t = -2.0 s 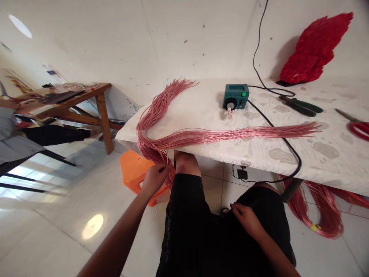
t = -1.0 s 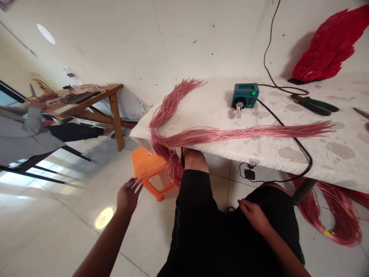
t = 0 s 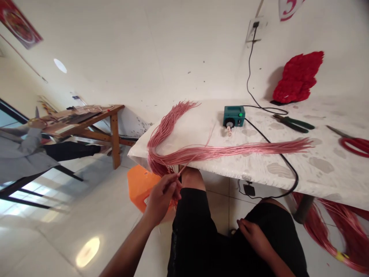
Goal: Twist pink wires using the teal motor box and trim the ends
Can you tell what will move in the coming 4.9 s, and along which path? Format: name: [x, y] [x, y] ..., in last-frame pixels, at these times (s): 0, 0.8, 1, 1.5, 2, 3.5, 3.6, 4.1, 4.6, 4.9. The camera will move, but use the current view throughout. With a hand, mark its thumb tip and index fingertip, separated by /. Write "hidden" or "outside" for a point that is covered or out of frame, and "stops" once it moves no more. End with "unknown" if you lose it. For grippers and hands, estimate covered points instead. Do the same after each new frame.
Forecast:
single pink wire: [182, 171] [183, 172] [158, 174] hidden hidden hidden hidden hidden hidden hidden
single pink wire: hidden hidden hidden hidden hidden hidden hidden hidden [173, 150] [184, 142]
left hand: [178, 182]/[179, 176] [178, 188]/[177, 181] [160, 180]/[159, 178] [155, 198]/[157, 200] [159, 165]/[160, 163] [165, 159]/[171, 160] [166, 159]/[169, 161] [169, 160]/[170, 161] [175, 155]/[174, 156] [181, 141]/[182, 142]
right hand: [236, 221]/[242, 233] [236, 218]/[242, 231] [237, 220]/[242, 232] [237, 221]/[246, 236] [239, 220]/[249, 238] stops

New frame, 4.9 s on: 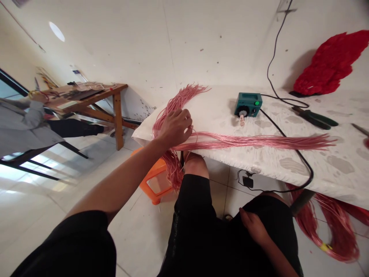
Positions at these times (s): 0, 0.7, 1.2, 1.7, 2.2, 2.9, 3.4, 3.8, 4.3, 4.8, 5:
bundle of pink wires: [180, 145] [180, 145] [180, 145] [180, 145] [180, 145] [180, 145] [180, 145] [180, 145] [163, 145] [159, 146] [158, 146]
single pink wire: [193, 127] [189, 95] [178, 89] [162, 76] [136, 70] [90, 82] [104, 155] [144, 159] [153, 174] [164, 174] [164, 173]
left hand: [189, 125]/[190, 127] [184, 94]/[188, 92] [171, 91]/[175, 86] [155, 79]/[159, 75] [135, 71]/[139, 73] [82, 50]/[99, 63] [124, 147]/[129, 155] [148, 154]/[154, 161] [151, 155]/[157, 161] [162, 156]/[168, 161] [163, 155]/[167, 158]
right hand: [238, 207]/[247, 224] [238, 207]/[245, 224] [239, 207]/[245, 224] [239, 208]/[245, 224] [238, 209]/[246, 224] [238, 209]/[246, 225] [237, 203]/[248, 217] [203, 154]/[212, 166] [184, 141]/[186, 139] [181, 138]/[184, 138] [178, 139]/[185, 141]

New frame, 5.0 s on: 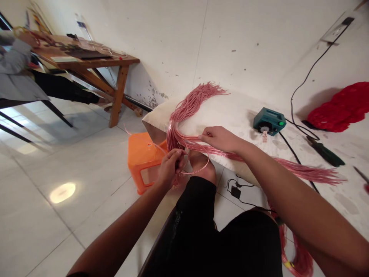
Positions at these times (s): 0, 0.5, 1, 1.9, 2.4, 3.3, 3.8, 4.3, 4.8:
single pink wire: [180, 172] [164, 181] hidden hidden hidden hidden hidden hidden hidden
left hand: [183, 151]/[185, 156] [162, 163]/[166, 165] [158, 189]/[163, 198] [198, 154]/[196, 156] [195, 152]/[193, 158] [192, 153]/[192, 160] [198, 148]/[200, 153] stops
right hand: [201, 137]/[207, 142] [209, 146]/[213, 146] [213, 145]/[215, 147] [210, 148]/[210, 147] [206, 148]/[202, 143] [199, 147]/[206, 149] [204, 145]/[208, 154] [213, 146]/[216, 149] [214, 140]/[216, 144]

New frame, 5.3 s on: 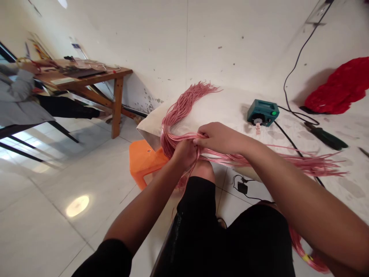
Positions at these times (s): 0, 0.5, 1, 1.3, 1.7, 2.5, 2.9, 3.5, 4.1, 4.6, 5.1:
bundle of pink wires: [176, 141] [178, 137] [179, 139] [178, 141] [179, 139] [185, 142] [181, 141] [177, 142] stops
right hand: [197, 140]/[207, 143] [204, 137]/[206, 144] [196, 138]/[195, 145] [202, 121]/[202, 124] [222, 86]/[220, 85] [216, 67]/[201, 54] [200, 143]/[200, 137] [198, 154]/[199, 145] [208, 146]/[208, 144] [209, 146]/[210, 144] [209, 146]/[211, 144]

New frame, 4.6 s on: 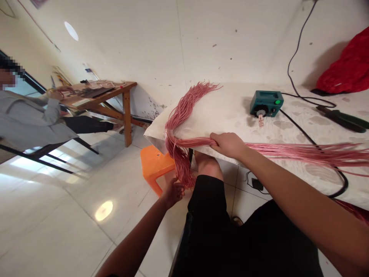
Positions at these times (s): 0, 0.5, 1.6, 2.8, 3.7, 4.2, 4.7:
bundle of pink wires: [180, 142] [180, 143] [179, 143] [177, 144] [173, 135] [177, 139] [182, 143]
left hand: [180, 178]/[183, 180] [163, 161]/[165, 161] [164, 161]/[167, 166] [184, 149]/[170, 142] [176, 139]/[172, 138] [164, 123]/[162, 123] [186, 105]/[182, 103]
right hand: [211, 144]/[213, 142] [211, 144]/[213, 141] [212, 144]/[214, 142] [244, 142]/[245, 139] [240, 137]/[241, 135] [241, 138]/[239, 135] [242, 139]/[236, 138]

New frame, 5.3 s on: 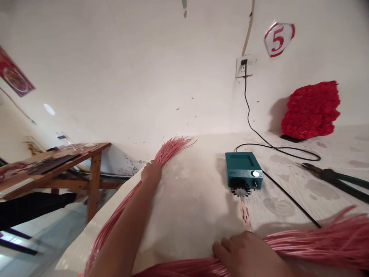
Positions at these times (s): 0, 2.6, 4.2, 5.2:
bundle of pink wires: [147, 271] outside [126, 209] [163, 178]
right hand: [219, 266]/[221, 258] [229, 256]/[225, 262] unknown

